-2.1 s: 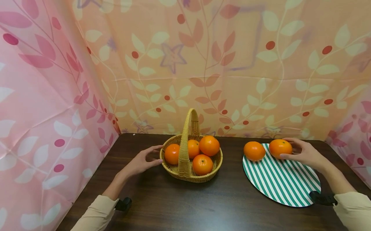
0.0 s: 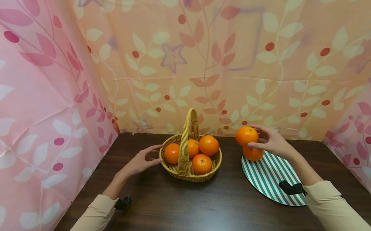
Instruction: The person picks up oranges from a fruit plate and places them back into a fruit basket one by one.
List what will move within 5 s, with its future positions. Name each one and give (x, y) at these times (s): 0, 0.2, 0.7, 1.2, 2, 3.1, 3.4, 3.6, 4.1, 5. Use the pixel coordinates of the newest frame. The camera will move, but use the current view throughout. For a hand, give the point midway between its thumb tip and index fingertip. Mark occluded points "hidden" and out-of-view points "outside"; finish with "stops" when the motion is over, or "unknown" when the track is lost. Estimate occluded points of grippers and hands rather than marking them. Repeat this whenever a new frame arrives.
orange: (246, 137) (239, 137) (222, 143) (210, 147) (197, 155) (184, 165) stops
right hand: (249, 136) (241, 136) (225, 142) (213, 147) (198, 156) (205, 154) (219, 152) (228, 151) (248, 148) (263, 144)

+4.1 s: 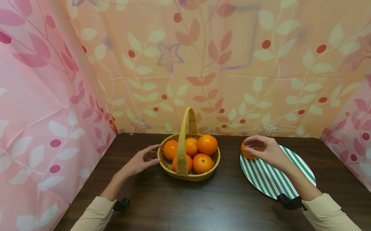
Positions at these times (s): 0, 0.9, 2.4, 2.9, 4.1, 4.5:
orange: (250, 150) (250, 150) (245, 143) (236, 140) (208, 138) (200, 144)
right hand: (246, 147) (261, 142) (247, 142) (238, 139) (210, 136) (201, 143)

